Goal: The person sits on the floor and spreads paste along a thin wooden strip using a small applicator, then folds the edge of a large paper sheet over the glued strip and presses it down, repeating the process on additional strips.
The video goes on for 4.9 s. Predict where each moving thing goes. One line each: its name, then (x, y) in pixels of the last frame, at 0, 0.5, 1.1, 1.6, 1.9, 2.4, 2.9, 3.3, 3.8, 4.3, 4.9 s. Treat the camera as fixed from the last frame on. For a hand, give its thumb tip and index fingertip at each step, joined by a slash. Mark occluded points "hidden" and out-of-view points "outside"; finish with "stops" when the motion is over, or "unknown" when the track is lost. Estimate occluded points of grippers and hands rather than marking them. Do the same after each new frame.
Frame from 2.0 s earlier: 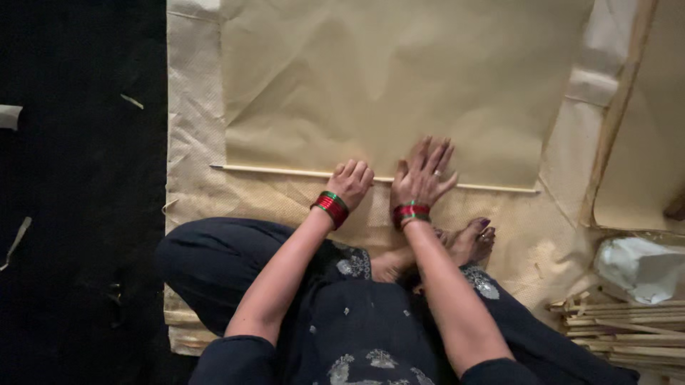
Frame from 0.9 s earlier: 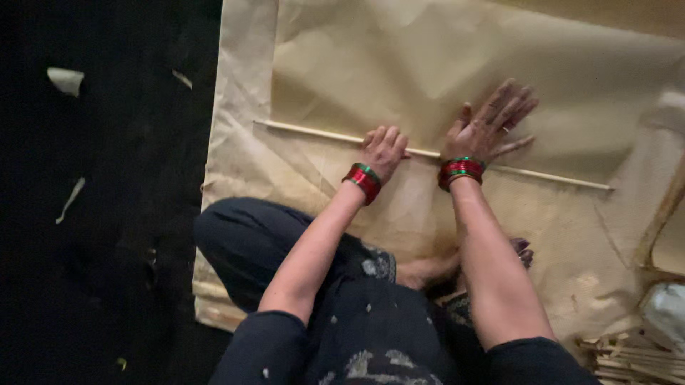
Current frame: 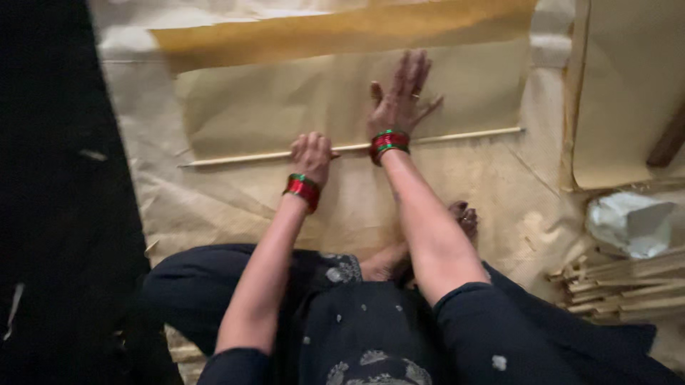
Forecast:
tan paper sheet with orange edge: (353, 86) (368, 110) (359, 144) (357, 123) (361, 173) (359, 163) (363, 163) (359, 127) (358, 93) (314, 152) (340, 173)
thin metal rod: (355, 148) (364, 159) (358, 179) (359, 141) (360, 185) (359, 164) (358, 165) (358, 129) (355, 94) (310, 153) (337, 175)
left hand: (340, 149)/(328, 142) (346, 165)/(336, 156) (343, 184)/(333, 176) (342, 142)/(333, 133) (347, 189)/(338, 184) (346, 164)/(343, 153) (333, 123)/(309, 92) (326, 91)/(300, 57) (326, 98)/(315, 87) (289, 161)/(273, 152) (302, 173)/(299, 168)
right hand: (374, 77)/(412, 45) (375, 129)/(404, 101) (373, 163)/(402, 136) (371, 91)/(400, 56) (372, 169)/(399, 139) (364, 128)/(398, 100) (347, 136)/(378, 105) (346, 102)/(378, 67) (345, 39)/outside (422, 110)/(453, 80) (367, 149)/(398, 119)

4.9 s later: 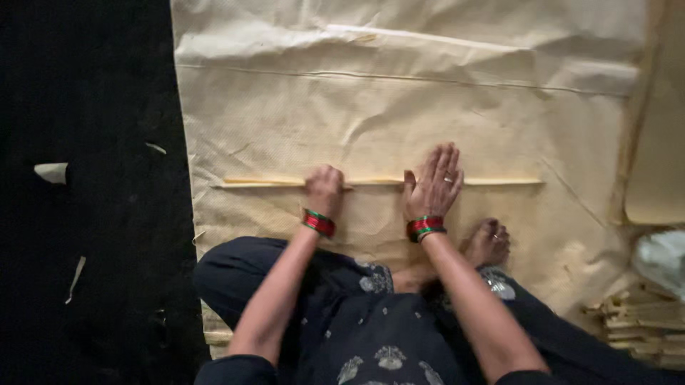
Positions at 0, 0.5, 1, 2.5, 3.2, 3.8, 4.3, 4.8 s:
tan paper sheet with orange edge: (380, 182) (387, 142) (409, 189) (423, 185) (418, 123) (426, 128) (392, 172) (396, 172)
thin metal rod: (377, 183) (385, 142) (407, 190) (419, 185) (415, 124) (423, 128) (388, 174) (393, 174)
left hand: (341, 177)/(339, 172) (358, 144)/(343, 138) (358, 163)/(337, 137) (361, 182)/(350, 156) (350, 64)/(320, 31) (360, 130)/(357, 124) (341, 176)/(335, 173) (354, 182)/(359, 171)
right hand: (410, 162)/(445, 134) (401, 84)/(438, 47) (395, 158)/(426, 134) (382, 162)/(407, 136) (387, 85)/(431, 54) (410, 88)/(431, 32) (486, 190)/(486, 176) (477, 179)/(474, 173)

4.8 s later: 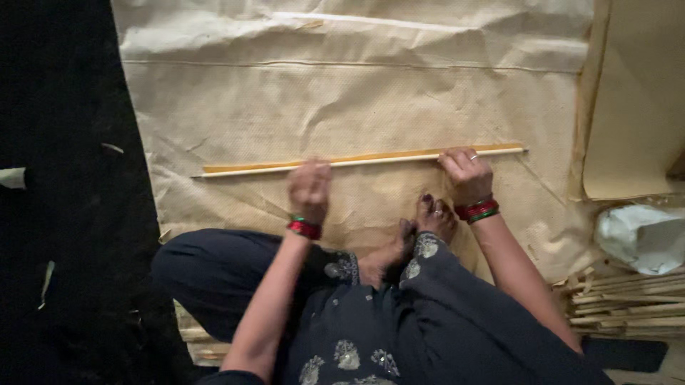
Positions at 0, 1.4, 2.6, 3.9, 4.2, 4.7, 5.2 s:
tan paper sheet with orange edge: (364, 160) (355, 188) (376, 168) (345, 165) (342, 167) (347, 166) (356, 165)
thin metal rod: (361, 163) (351, 191) (374, 170) (352, 164) (351, 164) (353, 165) (362, 164)
left hand: (323, 172)/(327, 161) (333, 197)/(338, 184) (328, 178)/(313, 159) (271, 153)/(277, 144) (268, 153)/(274, 148) stops
right hand: (445, 163)/(441, 158) (592, 226)/(620, 225) (450, 162)/(400, 146) (314, 142)/(291, 156) (294, 139)/(266, 148) (291, 138)/(272, 148) (338, 148)/(313, 158)

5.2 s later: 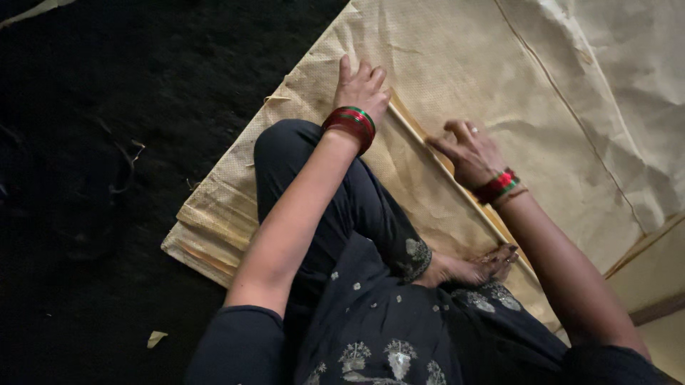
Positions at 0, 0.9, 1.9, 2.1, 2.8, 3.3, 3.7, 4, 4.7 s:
tan paper sheet with orange edge: (455, 176) (449, 174) (446, 183) (442, 178) (429, 176) (407, 170) (401, 167) (413, 174) (430, 181)
thin metal rod: (452, 178) (444, 174) (440, 181) (435, 178) (426, 176) (403, 169) (397, 166) (410, 174) (420, 178)
left hand: (380, 97)/(382, 93) (396, 118)/(393, 105) (407, 157)/(414, 143) (404, 155)/(410, 141) (391, 148)/(394, 140) (364, 132)/(374, 123) (361, 127)/(366, 118) (364, 139)/(377, 126) (382, 150)/(401, 143)
right hand: (456, 151)/(428, 141) (451, 165)/(432, 149) (489, 215)/(467, 199) (495, 226)/(476, 208) (548, 280)/(541, 264) (521, 326)/(544, 325) (516, 314)/(532, 327) (555, 320)/(571, 319) (490, 237)/(483, 232)

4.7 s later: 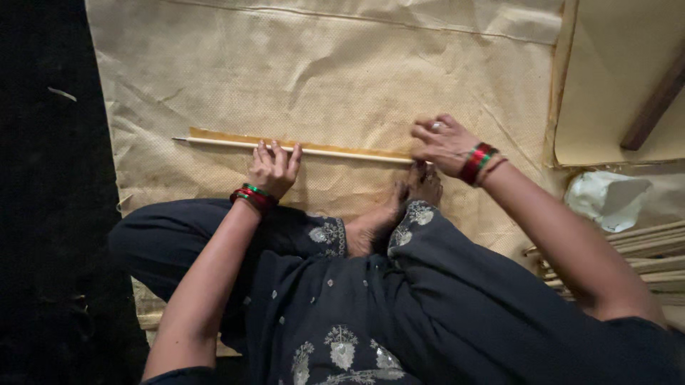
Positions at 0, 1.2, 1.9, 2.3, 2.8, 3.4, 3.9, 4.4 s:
tan paper sheet with orange edge: (342, 153) (340, 156) (338, 156) (341, 155) (346, 154) (348, 153) (346, 152) (308, 148)
thin metal rod: (338, 155) (334, 158) (331, 159) (336, 158) (342, 156) (344, 156) (344, 154) (308, 152)
left hand: (287, 159)/(296, 142) (282, 162)/(290, 145) (275, 163)/(285, 145) (277, 162)/(286, 144) (285, 160)/(293, 142) (296, 161)/(302, 143) (299, 159)/(298, 146) (302, 158)/(297, 152)
right hand: (432, 159)/(425, 159) (485, 161)/(459, 165) (527, 167)/(498, 166) (528, 169)/(502, 165) (367, 151)/(345, 151) (386, 152)/(367, 149) (362, 150)/(343, 146) (337, 151)/(320, 148)

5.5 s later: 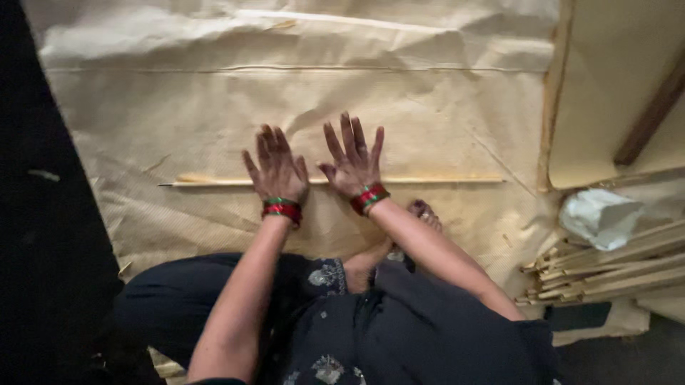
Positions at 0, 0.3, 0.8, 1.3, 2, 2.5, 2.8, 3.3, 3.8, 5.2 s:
tan paper sheet with orange edge: (337, 181) (334, 158) (340, 122) (340, 93) (343, 157) (352, 158) (350, 121) (350, 189) (351, 150) (355, 135)
thin metal rod: (333, 182) (331, 158) (336, 123) (337, 93) (339, 157) (349, 159) (348, 122) (347, 190) (348, 150) (352, 135)
left hand: (300, 154)/(274, 125) (296, 113)/(265, 81) (292, 69)/(251, 36) (303, 46)/(260, 7) (304, 156)/(294, 151) (293, 139)/(268, 112) (279, 57)/(249, 26) (290, 196)/(266, 180) (260, 107)/(224, 78) (271, 104)/(246, 86)
right hand: (317, 164)/(329, 121) (362, 131)/(395, 91) (425, 92)/(466, 59) (450, 66)/(501, 32) (440, 160)/(466, 132) (433, 131)/(471, 105) (455, 65)/(502, 34) (424, 184)/(457, 154) (424, 94)/(464, 57) (432, 102)/(477, 64)

